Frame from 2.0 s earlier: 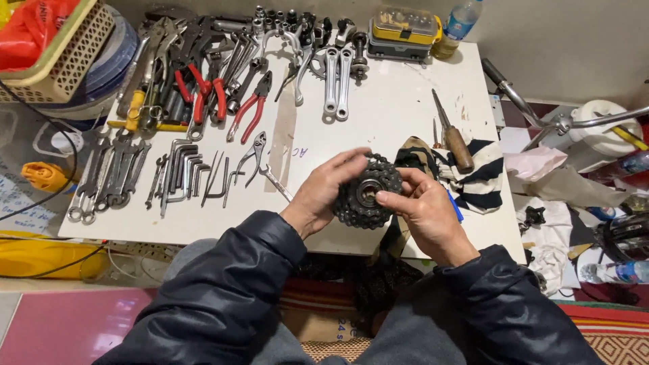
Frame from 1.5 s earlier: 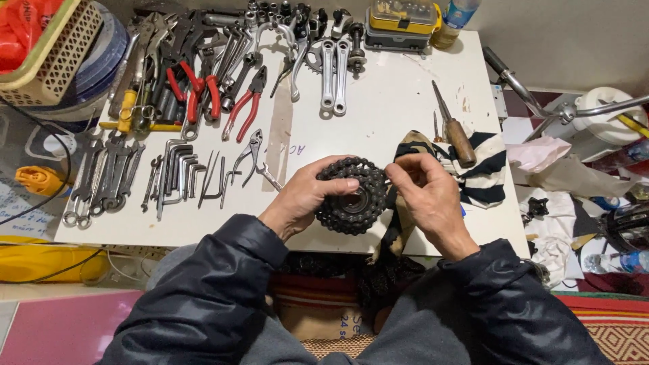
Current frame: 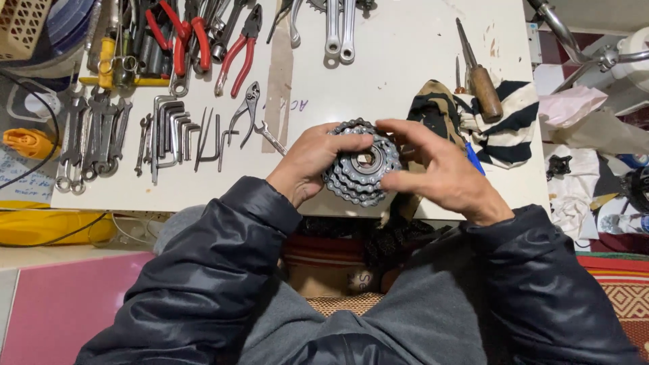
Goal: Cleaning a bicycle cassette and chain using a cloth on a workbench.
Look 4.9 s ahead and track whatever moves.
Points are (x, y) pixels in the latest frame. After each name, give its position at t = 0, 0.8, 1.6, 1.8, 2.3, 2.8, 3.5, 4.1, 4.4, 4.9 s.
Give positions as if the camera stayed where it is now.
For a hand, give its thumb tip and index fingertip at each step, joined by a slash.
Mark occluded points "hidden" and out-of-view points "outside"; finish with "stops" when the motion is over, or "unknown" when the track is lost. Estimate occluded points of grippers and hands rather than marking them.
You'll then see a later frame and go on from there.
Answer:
bicycle cassette wrapped with chain: (362, 164) (372, 161) (377, 163) (380, 166) (376, 164) (373, 165) (363, 164) (354, 167) (341, 166) (323, 165)
black and tan cloth: (431, 117) (431, 117) (431, 117) (431, 117) (431, 117) (431, 117) (431, 117) (425, 134) (432, 136) (373, 152)
left hand: (370, 137)/(363, 137) (352, 116)/(356, 132) (363, 129)/(365, 136) (372, 131)/(373, 138) (356, 105)/(371, 110) (350, 117)/(338, 112) (380, 193)/(343, 149) (367, 195)/(348, 141) (348, 195)/(340, 140) (324, 194)/(320, 139)
right hand: (378, 188)/(378, 127) (367, 206)/(384, 127) (375, 183)/(392, 124) (390, 158)/(398, 135) (381, 164)/(397, 139) (375, 160)/(396, 152) (367, 165)/(388, 156) (413, 150)/(430, 124) (433, 148)/(448, 135) (388, 147)/(389, 129)

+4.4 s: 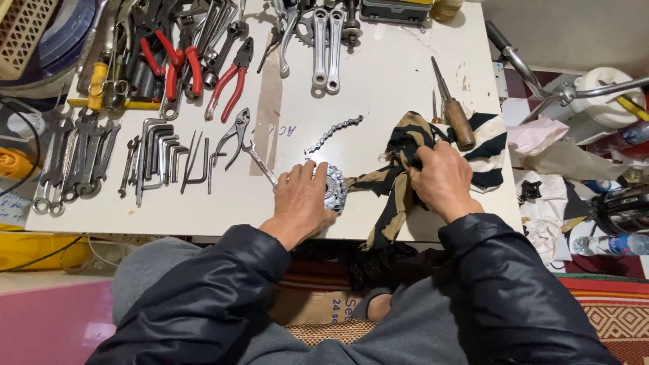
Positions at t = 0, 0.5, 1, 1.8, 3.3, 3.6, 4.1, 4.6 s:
bicycle cassette wrapped with chain: (323, 189) (305, 188) (302, 189) (306, 186) (307, 193) stops
black and tan cloth: (408, 162) (351, 176) (374, 168) (397, 133) (307, 129) (369, 106) (358, 114) (353, 127)
left hand: (330, 217)/(322, 164) (307, 216)/(303, 163) (257, 159)/(248, 158) (322, 211)/(300, 160) (315, 226)/(304, 166) (312, 227)/(304, 167) stops
right hand: (409, 171)/(422, 159) (368, 171)/(368, 155) (391, 168)/(393, 150) (410, 112)/(429, 100) (328, 161)/(316, 152) (388, 130)/(384, 117) (380, 142)/(376, 128) (369, 152)/(367, 142)

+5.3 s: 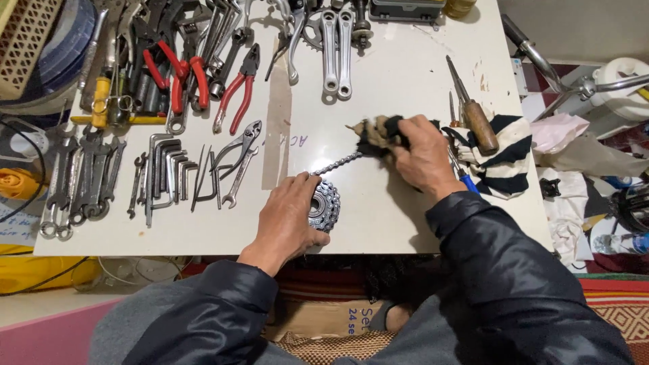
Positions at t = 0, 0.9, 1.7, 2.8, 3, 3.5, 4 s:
black and tan cloth: (385, 137) (361, 154) (391, 133) (362, 133) (336, 155) (335, 153) (338, 150)
right hand: (391, 148)/(396, 142) (367, 171)/(354, 158) (396, 148)/(402, 141) (372, 137)/(365, 129) (344, 171)/(323, 155) (344, 172)/(337, 157) (340, 170)/(338, 158)

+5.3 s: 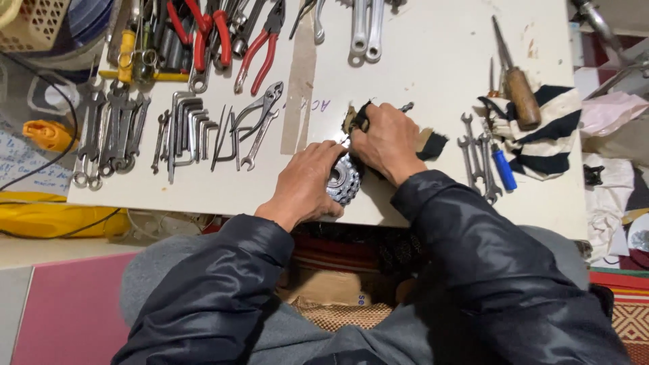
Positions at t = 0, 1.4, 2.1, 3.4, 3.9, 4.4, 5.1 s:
black and tan cloth: (370, 127) (389, 128) (394, 132) (410, 120) (391, 125) (388, 123) (412, 116)
left hand: (338, 220)/(341, 149) (341, 218)/(345, 148) (337, 216)/(352, 148) (353, 189)/(324, 141) (352, 192)/(328, 141) stops
right hand: (360, 131)/(369, 129) (376, 133)/(389, 128) (374, 139)/(387, 133) (414, 126)/(417, 123) (405, 131)/(402, 127) (381, 124)/(394, 118) (403, 106)/(413, 111)

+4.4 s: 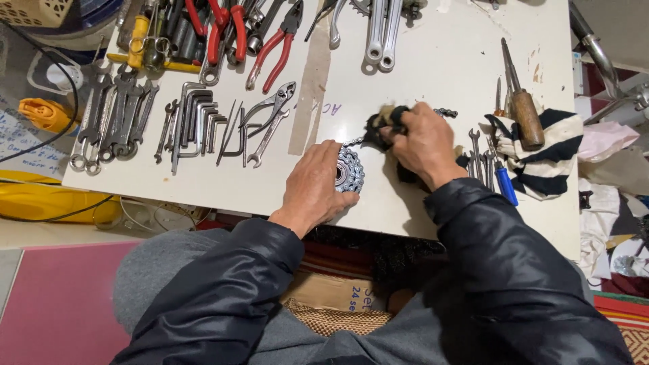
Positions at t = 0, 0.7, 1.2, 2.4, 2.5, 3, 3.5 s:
black and tan cloth: (392, 132) (418, 127) (393, 128) (389, 138) (388, 142) (388, 138) (392, 136)
left hand: (357, 200)/(337, 145) (354, 201)/(337, 148) (355, 203)/(337, 148) (355, 205)/(339, 147) (356, 205)/(341, 147) (355, 207)/(343, 148) (339, 215)/(348, 155)
right hand: (386, 132)/(398, 127) (411, 117)/(419, 122) (387, 123)/(398, 125) (380, 115)/(392, 121) (374, 136)/(386, 127) (380, 133)/(392, 125) (393, 145)/(405, 135)

